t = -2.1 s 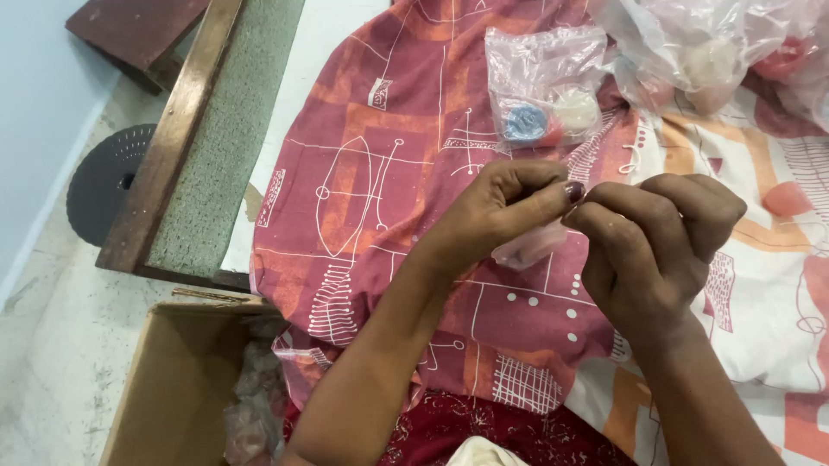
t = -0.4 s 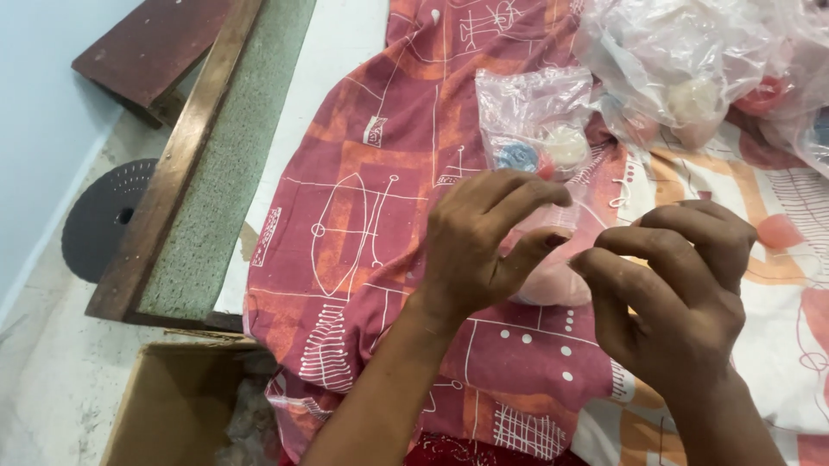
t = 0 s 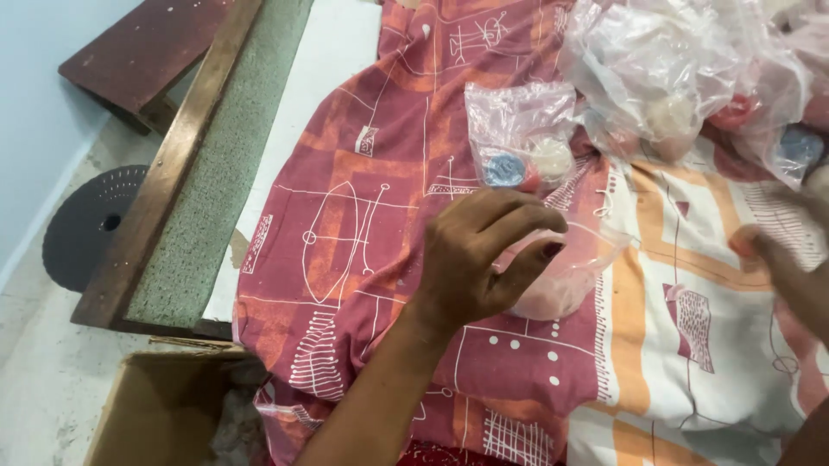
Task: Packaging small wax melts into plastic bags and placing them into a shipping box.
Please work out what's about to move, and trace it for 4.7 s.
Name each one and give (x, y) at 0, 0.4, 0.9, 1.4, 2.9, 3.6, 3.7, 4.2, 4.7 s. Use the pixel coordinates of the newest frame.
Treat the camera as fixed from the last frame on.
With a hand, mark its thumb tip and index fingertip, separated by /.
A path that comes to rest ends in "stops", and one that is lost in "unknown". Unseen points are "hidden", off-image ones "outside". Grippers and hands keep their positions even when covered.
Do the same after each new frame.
coral-pink wax melt: (745, 242) (758, 176) (615, 231) (577, 260) (558, 250) (557, 272) (557, 273) (561, 271) (568, 265)
zip bag with blue and pink wax melts: (563, 269) (580, 268) (565, 275) (558, 276) (542, 236) (546, 259) (546, 261) (549, 260) (549, 251)
left hand: (560, 240)/(556, 226) (567, 238)/(569, 228) (561, 236)/(568, 223) (556, 231)/(561, 224) (511, 204)/(505, 158) (575, 255)/(562, 231) (571, 257)/(561, 234) (575, 251)/(562, 229) (564, 241)/(554, 222)
right hand: (773, 244)/(776, 217) (721, 202)/(753, 168) (604, 259)/(598, 230) (634, 264)/(583, 242) (610, 238)/(658, 203) (603, 251)/(630, 212) (599, 256)/(611, 220) (588, 256)/(598, 247) (592, 248)/(602, 231)

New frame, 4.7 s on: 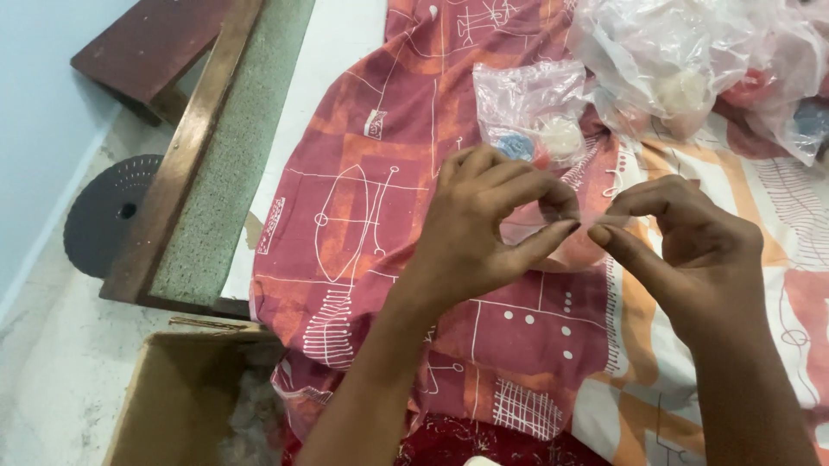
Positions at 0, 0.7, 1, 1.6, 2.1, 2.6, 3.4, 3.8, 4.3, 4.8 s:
coral-pink wax melt: (576, 252) (582, 261) (580, 265) (585, 250) (603, 250) (594, 259) (591, 260) (590, 260) (590, 254) (583, 253)
zip bag with blue and pink wax melts: (557, 241) (567, 248) (568, 252) (566, 239) (586, 239) (578, 246) (578, 252) (573, 247) stops
left hand: (572, 230)/(562, 211) (584, 240)/(576, 215) (585, 241)/(579, 213) (575, 227)/(568, 208) (567, 229)/(559, 206) (585, 230)/(575, 199) (583, 240)/(577, 217) (563, 225)/(559, 207) (550, 231)/(552, 206) (567, 234)/(564, 206)

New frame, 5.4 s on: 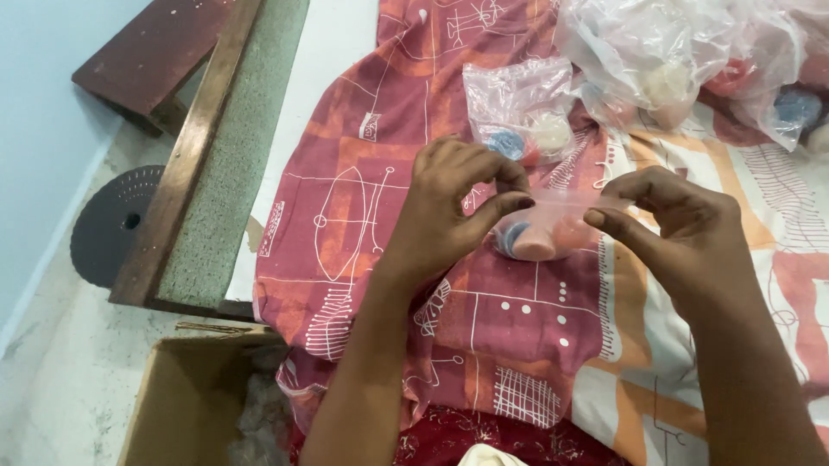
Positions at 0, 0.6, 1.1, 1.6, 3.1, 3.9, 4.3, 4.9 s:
coral-pink wax melt: (573, 232) (565, 238) (556, 225) (547, 212) (552, 214) (584, 228) (556, 164) (587, 147)
zip bag with blue and pink wax melts: (551, 225) (547, 221) (540, 224) (524, 199) (530, 211) (540, 219) (530, 188) (554, 178)
left hand: (532, 206)/(520, 190) (537, 208)/(521, 188) (540, 218)/(538, 172) (508, 174)/(489, 123) (507, 205)/(527, 177) (504, 247)/(496, 195) (523, 225)/(502, 166) (511, 224)/(508, 208)
right hand: (597, 224)/(606, 206) (578, 222)/(584, 203) (549, 230)/(553, 192) (537, 234)/(560, 137) (542, 240)/(548, 169) (545, 243)/(544, 187) (572, 203)/(577, 161) (580, 209)/(578, 155)

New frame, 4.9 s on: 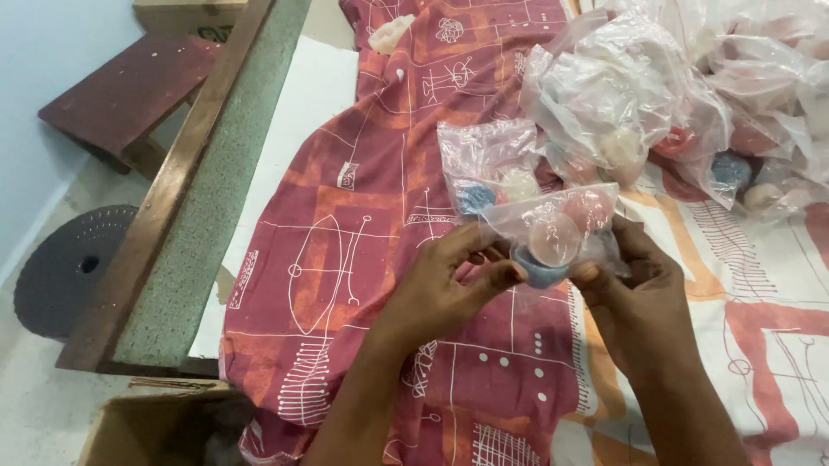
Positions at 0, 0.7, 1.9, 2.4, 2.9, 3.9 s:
coral-pink wax melt: (588, 210) (504, 252) (338, 383) outside outside hidden
zip bag with blue and pink wax melts: (557, 233) (523, 277) (378, 408) outside outside hidden
left hand: (517, 271)/(513, 256) (527, 288)/(512, 217) (358, 412)/(330, 335) outside outside (306, 452)/(282, 442)
right hand: (580, 264)/(578, 215) (545, 264)/(545, 249) unknown

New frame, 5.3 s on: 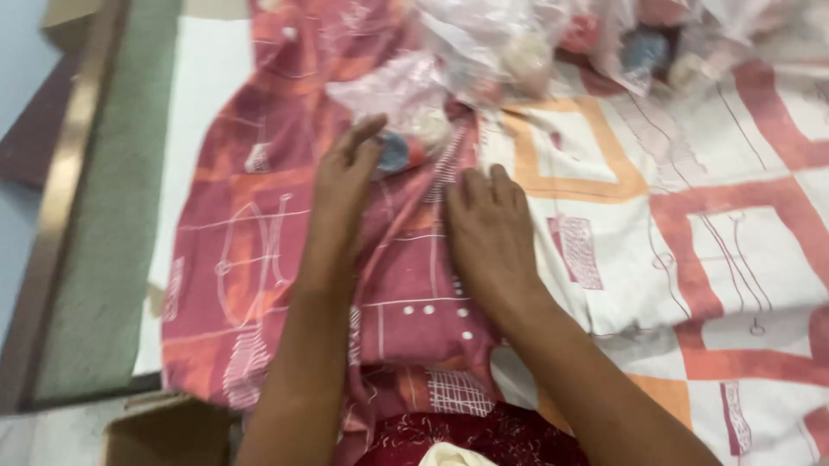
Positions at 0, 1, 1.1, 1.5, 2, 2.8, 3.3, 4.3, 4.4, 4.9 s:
zip bag with blue, red and cream wax melts: (394, 114) (467, 207) (465, 209) (468, 210) (465, 212) (466, 214) (460, 212) (469, 199) (464, 216) (466, 219)
left hand: (381, 144)/(383, 120) (425, 184)/(423, 174) (423, 183)/(417, 174) (432, 192)/(428, 173) (414, 184)/(407, 173) (443, 193)/(413, 138) (417, 179)/(401, 136) (427, 210)/(450, 184) (430, 209)/(443, 171) (422, 195)/(417, 176)
right hand: (457, 216)/(454, 185) (515, 173)/(513, 175) (517, 176)/(515, 180) (508, 191)/(516, 183) (508, 190)/(516, 176) (510, 199)/(512, 185) (515, 184)/(516, 162) (502, 220)/(494, 176) (507, 218)/(501, 178) (515, 201)/(511, 182)

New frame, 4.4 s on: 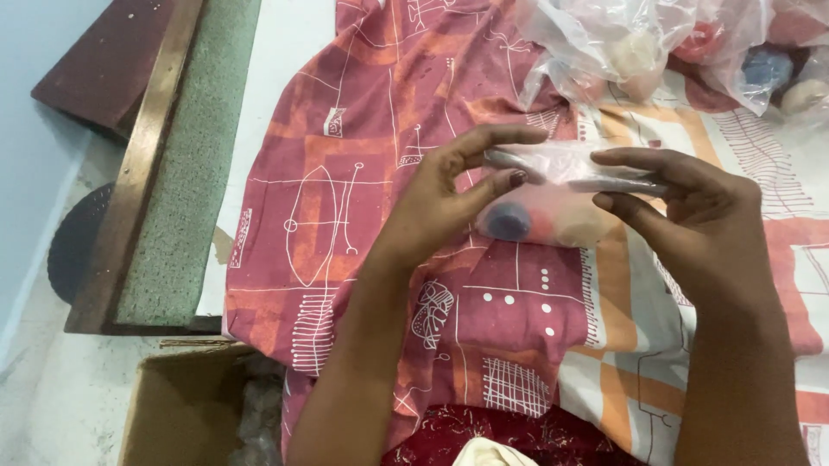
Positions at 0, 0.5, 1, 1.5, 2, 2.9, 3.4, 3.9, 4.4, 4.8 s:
zip bag with blue, red and cream wax melts: (557, 194) (558, 197) (560, 195) (567, 201) (565, 209) (560, 203) (562, 201) (534, 223) (377, 393) outside
left hand: (521, 183)/(541, 143) (512, 167)/(509, 147) (512, 153)/(504, 141) (525, 187)/(517, 164) (516, 204)/(518, 183) (510, 175)/(498, 177) (494, 153)/(499, 164) (472, 169)/(473, 178) outside/(268, 443) outside
right hand: (603, 202)/(604, 157) (617, 183)/(618, 162) (626, 171)/(624, 144) (596, 230)/(601, 167) (596, 225)/(602, 186) (618, 187)/(619, 173) (633, 179)/(631, 159) (552, 258)/(535, 196) (336, 382)/(336, 349) outside/(172, 460)

